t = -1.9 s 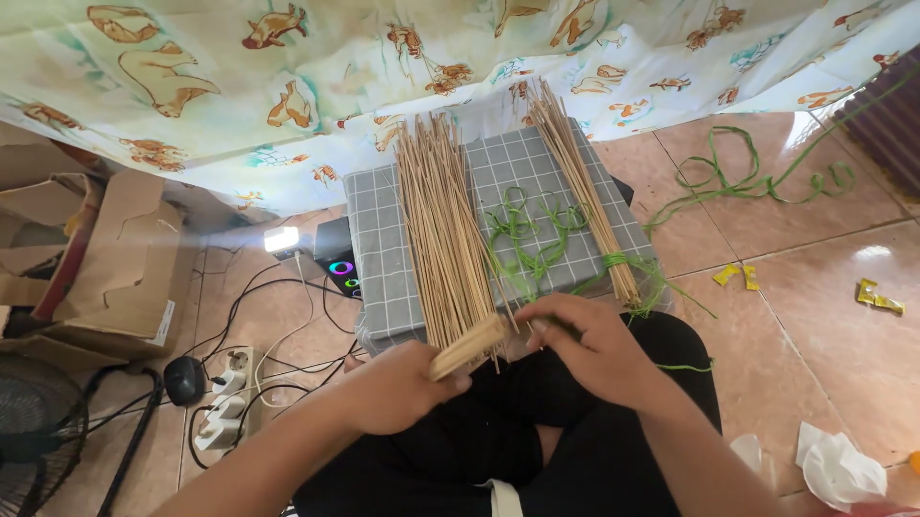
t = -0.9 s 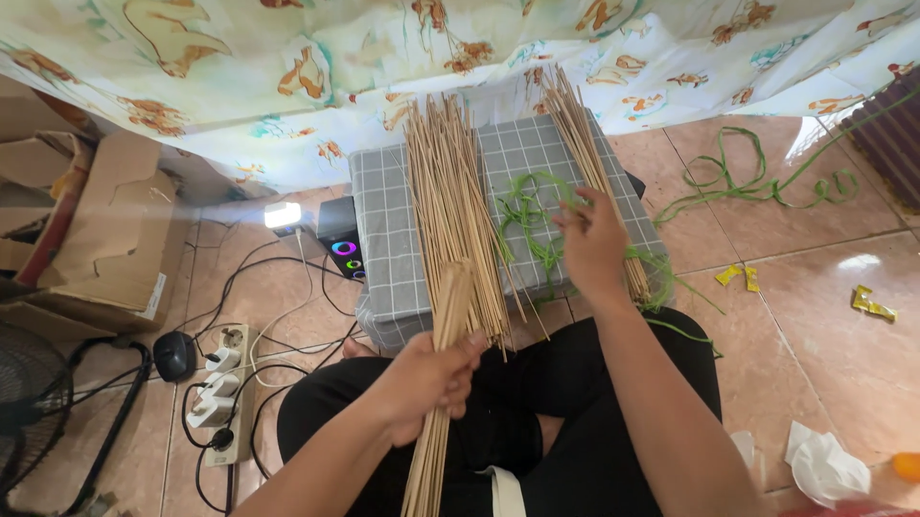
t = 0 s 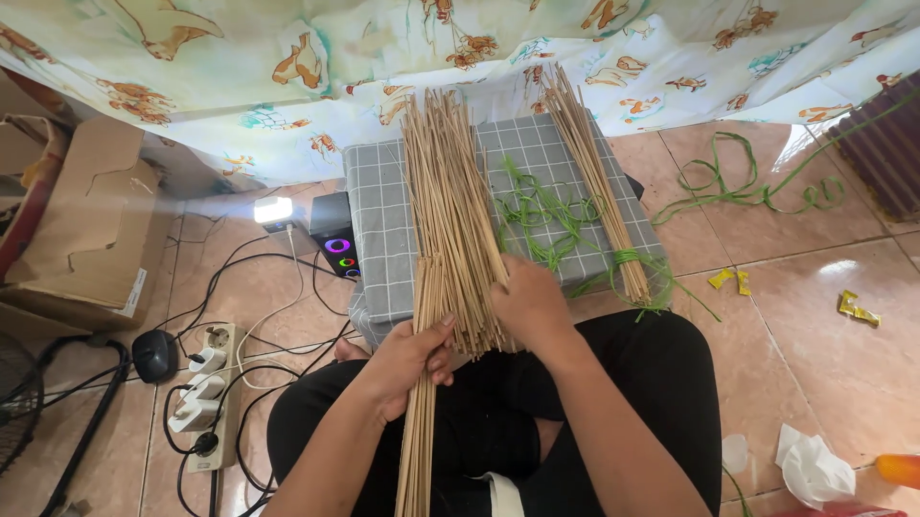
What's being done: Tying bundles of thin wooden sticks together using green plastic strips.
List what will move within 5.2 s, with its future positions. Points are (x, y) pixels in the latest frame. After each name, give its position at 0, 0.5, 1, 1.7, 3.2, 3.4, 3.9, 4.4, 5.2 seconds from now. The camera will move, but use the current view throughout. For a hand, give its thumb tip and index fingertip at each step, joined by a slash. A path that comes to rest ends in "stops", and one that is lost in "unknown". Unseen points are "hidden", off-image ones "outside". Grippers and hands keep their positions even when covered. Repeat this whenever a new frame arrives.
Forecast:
large bundle of thin wooden sticks: (421, 395) (424, 393) (427, 393) (429, 392) (294, 206) (221, 167) (418, 394) (439, 411) (470, 407)
small handful of thin wooden sticks: (482, 230) (494, 220) (502, 220) (524, 220) (584, 343) (606, 323) (462, 399) (493, 416) (556, 332)
left hand: (451, 311)/(446, 344) (457, 312)/(449, 343) (463, 311)/(455, 343) (460, 307)/(455, 340) (283, 237)/(294, 225) (231, 218)/(263, 173) (560, 345)/(512, 365) (577, 376)/(555, 423) (524, 416)/(514, 414)
right hand: (496, 283)/(504, 257) (516, 259)/(509, 258) (529, 267)/(516, 265) (580, 289)/(571, 266) (759, 375)/(710, 364) (783, 364)/(731, 354) (653, 369)/(599, 372) (657, 374)/(608, 381) (626, 252)/(583, 235)

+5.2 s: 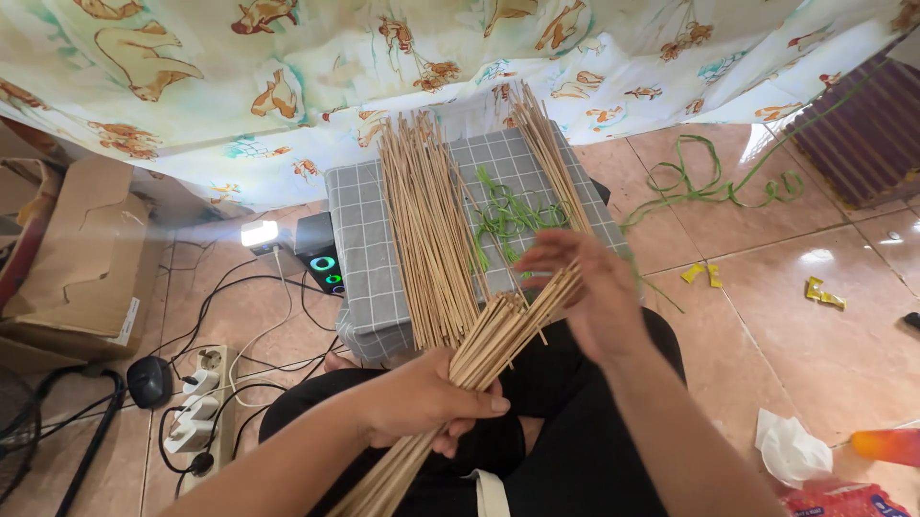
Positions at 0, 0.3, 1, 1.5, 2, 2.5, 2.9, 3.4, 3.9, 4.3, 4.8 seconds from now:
large bundle of thin wooden sticks: (446, 402) (473, 412) (488, 419) (482, 428) (474, 413) (482, 417) (471, 418) (211, 380) (270, 196) (174, 154) (198, 236)
left hand: (497, 408)/(489, 407) (510, 419)/(519, 414) (532, 419)/(536, 422) (531, 431)/(523, 440) (516, 416)/(503, 424) (519, 432)/(507, 427) (514, 421)/(501, 428) (453, 350)/(447, 348) (444, 313)/(440, 298) (343, 227)/(344, 244) (343, 244)/(347, 256)
right hand: (583, 248)/(546, 236) (521, 279)/(480, 280) (507, 284)/(457, 281) (485, 368)/(496, 366) (532, 325)/(516, 267) (485, 352)/(492, 342) (491, 336)/(492, 322) (462, 361)/(467, 344) (435, 387)/(423, 339) (605, 285)/(609, 274) (584, 290)/(600, 278)

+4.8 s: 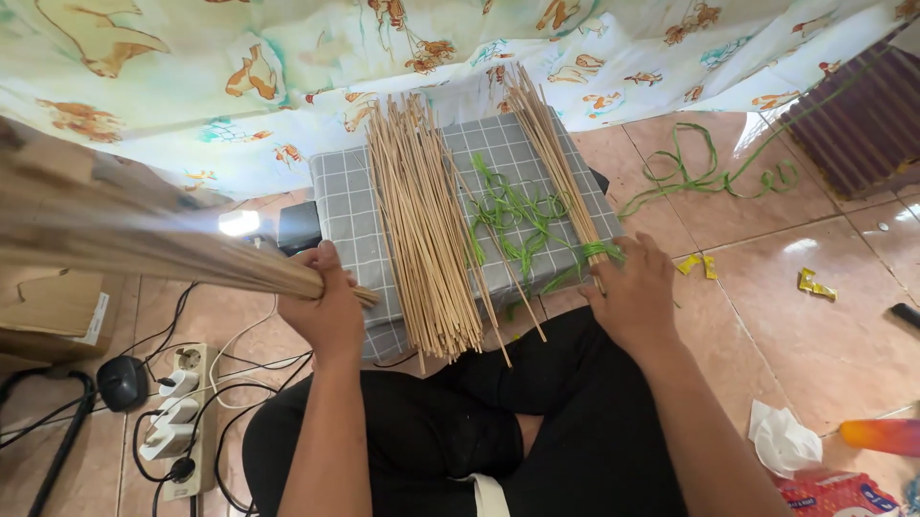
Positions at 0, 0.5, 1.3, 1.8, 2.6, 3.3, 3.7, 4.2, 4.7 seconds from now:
large bundle of thin wooden sticks: (165, 241) (192, 231) (169, 178) (329, 149) (254, 224) (242, 478) (429, 460) (493, 470) (517, 484)
green plastic strip: hidden (637, 272) (778, 230) (629, 293) (605, 378) (619, 356) (620, 274) (625, 409) (588, 422)
left hand: (327, 244)/(332, 257) (337, 247)/(341, 260) (343, 243)/(344, 252) (378, 237)/(377, 240) (419, 292)/(438, 338) (482, 439)/(459, 427) (501, 444)/(476, 470) (549, 468)/(574, 456) (555, 489)/(548, 484)
right hand: (580, 285)/(596, 273) (620, 281)/(636, 262) (830, 283)/(849, 241) (654, 342)/(636, 323) (465, 399)/(450, 385) (505, 414)/(502, 383) (624, 300)/(614, 246) (610, 387)/(588, 354) (613, 436)/(602, 425)

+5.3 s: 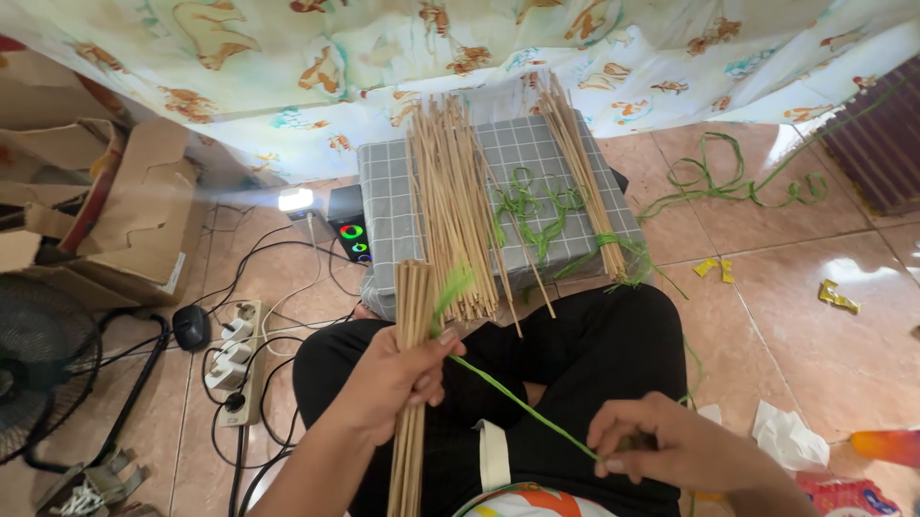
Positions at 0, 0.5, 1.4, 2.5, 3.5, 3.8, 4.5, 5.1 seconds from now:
large bundle of thin wooden sticks: (411, 388) (432, 395) (419, 414) (438, 395) (309, 357) (334, 362) (339, 386) (348, 352)
green plastic strip: (517, 402) (500, 397) (541, 323) (519, 387) (544, 345) (528, 320) (542, 325) (565, 334)
left hand: (454, 343)/(460, 355) (477, 341)/(482, 362) (478, 401)/(484, 412) (512, 398)/(537, 384) (509, 355)/(493, 356) (501, 341)/(488, 345) (526, 360)/(511, 337) (530, 362)/(518, 357)
right hand: (611, 468)/(602, 463) (501, 394)/(490, 394) (544, 308)/(530, 304) (543, 405)/(526, 407) (566, 339)/(551, 326) (536, 331)/(530, 340) (553, 330)/(543, 329) (561, 306)/(555, 303)

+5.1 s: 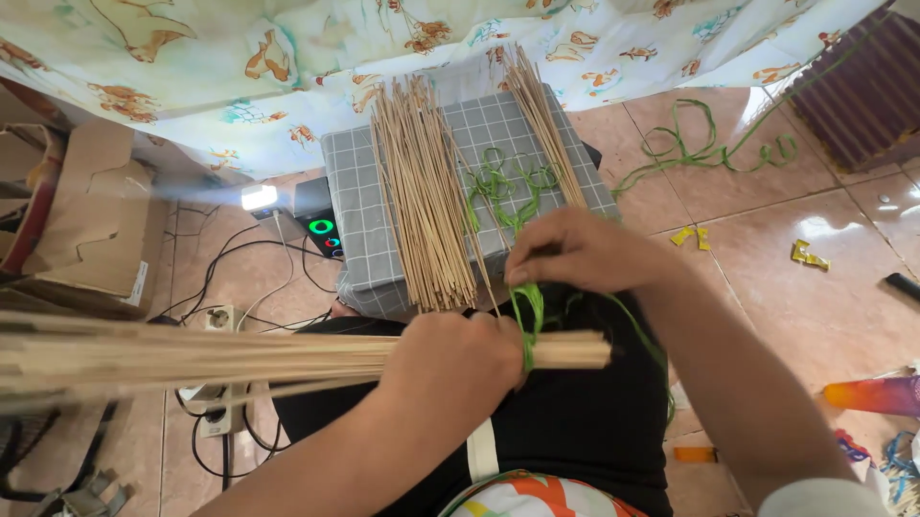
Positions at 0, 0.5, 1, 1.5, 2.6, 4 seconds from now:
large bundle of thin wooden sticks: (302, 356) (289, 344) (269, 357) (272, 361) (248, 371) (457, 316)
green plastic strip: (529, 316) (525, 318) (493, 346) (490, 340) (453, 295) (471, 253)
left hand: (496, 347)/(483, 343) (480, 337)/(471, 347) (456, 327)/(449, 335) (456, 315)/(448, 324) (418, 297)/(411, 304) (469, 241)/(472, 264)
right hand: (523, 288)/(517, 285) (556, 324)/(553, 323) (549, 394)/(539, 390) (535, 412)/(538, 413) (489, 371)/(488, 378) (479, 250)/(485, 266)

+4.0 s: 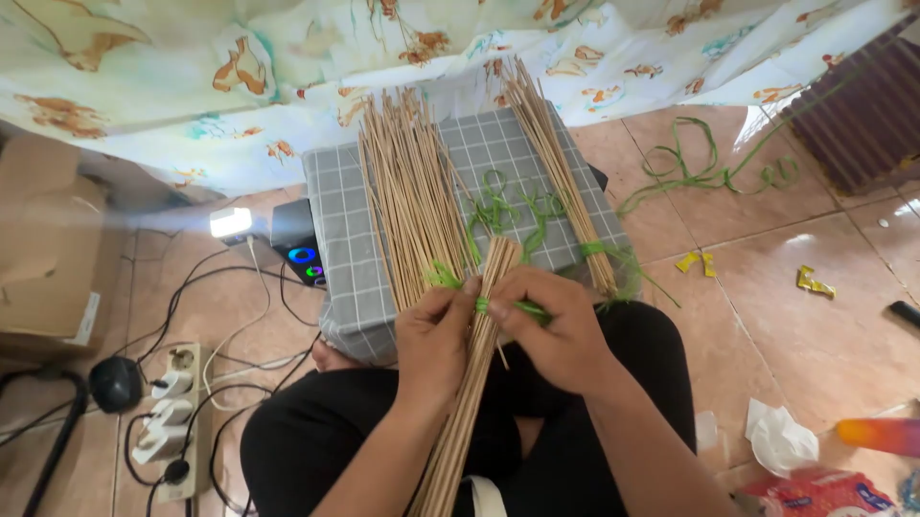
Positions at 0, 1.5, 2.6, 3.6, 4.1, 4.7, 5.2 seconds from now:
large bundle of thin wooden sticks: (467, 381) (441, 384) (448, 389) (462, 383) (459, 387) stops
green plastic strip: (482, 303) (445, 290) (429, 272) (487, 300) (475, 290) (479, 278) (490, 272)
left hand: (477, 286)/(481, 313) (421, 277)/(391, 281) (459, 276)/(456, 279) (468, 267)/(475, 302) (482, 302)/(485, 293) (476, 285)/(476, 270) (475, 285)/(479, 279)
right hand: (493, 304)/(499, 323) (456, 295)/(451, 282) (450, 288)/(436, 286) (470, 307)/(470, 295) (484, 274)/(487, 288) (485, 259)/(488, 273) (486, 263)/(487, 268)

